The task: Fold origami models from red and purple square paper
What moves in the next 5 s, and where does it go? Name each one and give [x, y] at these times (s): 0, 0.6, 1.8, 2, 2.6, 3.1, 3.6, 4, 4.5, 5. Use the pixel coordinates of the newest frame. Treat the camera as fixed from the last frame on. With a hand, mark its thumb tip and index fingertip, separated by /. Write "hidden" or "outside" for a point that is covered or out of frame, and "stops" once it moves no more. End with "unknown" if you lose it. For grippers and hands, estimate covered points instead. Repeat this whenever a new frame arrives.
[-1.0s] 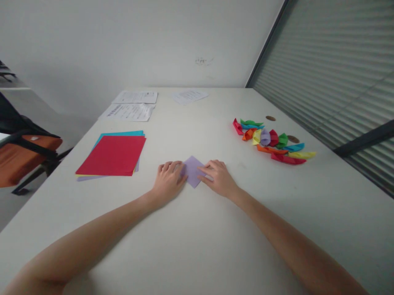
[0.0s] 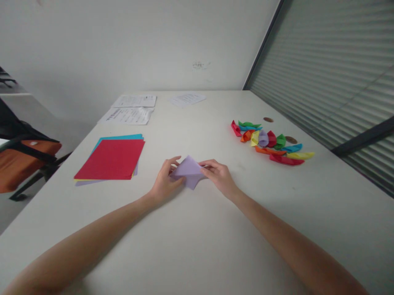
folded purple paper: [190, 171] [191, 171] [190, 166] [194, 169] [201, 178] [204, 178] [198, 173] [203, 171] [200, 163] [205, 168]
left hand: [183, 178]/[181, 159] [184, 175]/[183, 158] [174, 163]/[176, 161] [173, 161]/[181, 158] [181, 165]/[188, 160] [186, 168]/[192, 163] [184, 165]/[188, 163] [186, 170]/[191, 163] [184, 171]/[186, 160] [189, 176]/[191, 165]
right hand: [200, 169]/[197, 166] [201, 169]/[202, 168] [193, 179]/[190, 171] [188, 191]/[190, 180] [187, 208]/[191, 195] [190, 204]/[187, 172] [199, 169]/[199, 180] [198, 172]/[192, 170] [222, 157]/[211, 150] [223, 172]/[214, 162]

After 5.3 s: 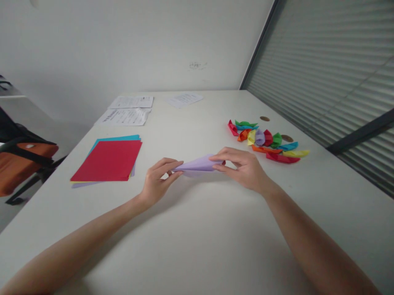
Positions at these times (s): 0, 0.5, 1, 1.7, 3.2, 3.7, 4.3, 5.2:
folded purple paper: [199, 166] [200, 161] [200, 162] [199, 161] [199, 172] [195, 176] [194, 177] [199, 175]
left hand: [184, 173]/[183, 164] [178, 170]/[181, 159] [176, 171]/[181, 162] [176, 169]/[180, 162] [181, 177]/[189, 171] [188, 183]/[196, 177] [190, 184]/[197, 181] [185, 177]/[189, 173]
right hand: [215, 166]/[207, 161] [218, 161]/[214, 155] [221, 158]/[219, 154] [221, 158]/[217, 156] [211, 174]/[204, 168] [200, 180]/[195, 179] [199, 180]/[196, 181] [213, 170]/[214, 173]

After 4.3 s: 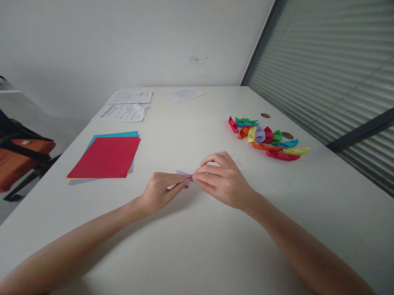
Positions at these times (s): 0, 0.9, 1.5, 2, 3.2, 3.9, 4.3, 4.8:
folded purple paper: [191, 177] [197, 174] [194, 169] [193, 176] [186, 170] [186, 173] [185, 173] [181, 165]
left hand: [188, 184]/[195, 181] [182, 177]/[187, 172] [180, 171]/[183, 168] [187, 179]/[192, 176] [173, 163]/[176, 161] [175, 165]/[178, 162] [176, 167]/[181, 165] [169, 160]/[173, 158]
right hand: [196, 180]/[194, 181] [212, 169]/[212, 172] [232, 155]/[229, 155] [198, 177]/[198, 178] [213, 157]/[211, 160] [208, 163]/[206, 155] [207, 162]/[208, 164] [223, 149]/[220, 149]

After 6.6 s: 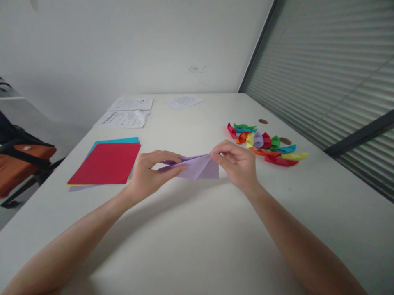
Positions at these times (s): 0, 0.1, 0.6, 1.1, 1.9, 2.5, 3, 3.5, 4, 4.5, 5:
folded purple paper: [197, 166] [197, 166] [199, 163] [198, 168] [202, 169] [203, 173] [200, 167] [195, 176] [194, 175] [188, 180] [179, 167]
left hand: [184, 166]/[181, 163] [182, 164]/[181, 162] [181, 163]/[182, 163] [183, 165]/[185, 166] [179, 160]/[172, 156] [185, 167]/[184, 160] [177, 156]/[175, 158] [192, 174]/[189, 175] [193, 174]/[188, 179] [192, 166]/[192, 168] [177, 150]/[176, 149]
right hand: [210, 155]/[211, 157] [211, 154]/[212, 156] [213, 156]/[214, 157] [203, 165]/[201, 160] [208, 160]/[207, 162] [205, 162]/[205, 164] [211, 154]/[212, 156] [196, 173]/[197, 173] [194, 173]/[195, 174] [193, 171]/[194, 176] [202, 162]/[204, 164]

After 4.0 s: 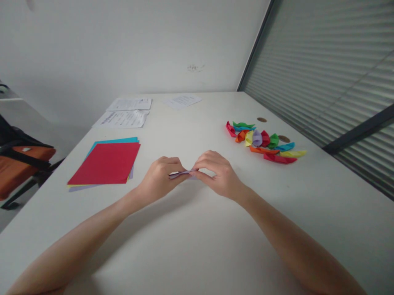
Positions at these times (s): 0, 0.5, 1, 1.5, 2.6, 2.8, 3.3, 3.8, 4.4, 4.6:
folded purple paper: [191, 175] [186, 179] [177, 166] [181, 165] [184, 163] [188, 162] [187, 163] [187, 165] [187, 164] [182, 161]
left hand: [191, 174]/[186, 178] [189, 166]/[190, 168] [175, 150]/[174, 149] [182, 160]/[181, 157] [180, 153]/[177, 147] [182, 155]/[183, 158] [180, 154]/[178, 158] [179, 153]/[177, 155] [176, 152]/[175, 152] [179, 155]/[178, 154]
right hand: [192, 172]/[192, 174] [190, 171]/[192, 175] [200, 162]/[202, 163] [205, 155]/[206, 155] [191, 161]/[192, 171] [190, 164]/[192, 166] [190, 167]/[194, 174] [191, 168]/[193, 170] [212, 147]/[209, 151] [215, 145]/[212, 143]

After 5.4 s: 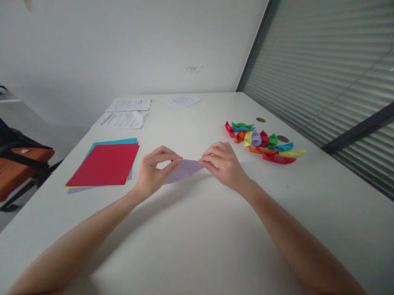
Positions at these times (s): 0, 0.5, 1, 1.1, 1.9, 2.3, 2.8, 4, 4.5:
folded purple paper: [184, 169] [180, 162] [187, 174] [187, 171] [182, 166] [188, 176] [191, 175] [193, 162] [194, 169]
left hand: [181, 160]/[183, 160] [174, 155]/[175, 154] [186, 167]/[187, 165] [183, 164]/[183, 164] [176, 157]/[174, 156] [189, 170]/[189, 168] [191, 171]/[189, 173] [187, 167]/[186, 167] [186, 172]/[182, 160]
right hand: [199, 162]/[199, 165] [212, 152]/[211, 150] [196, 168]/[197, 170] [197, 167]/[199, 168] [209, 157]/[208, 152] [191, 169]/[194, 174] [193, 165]/[194, 169] [200, 158]/[200, 153] [197, 168]/[199, 172]

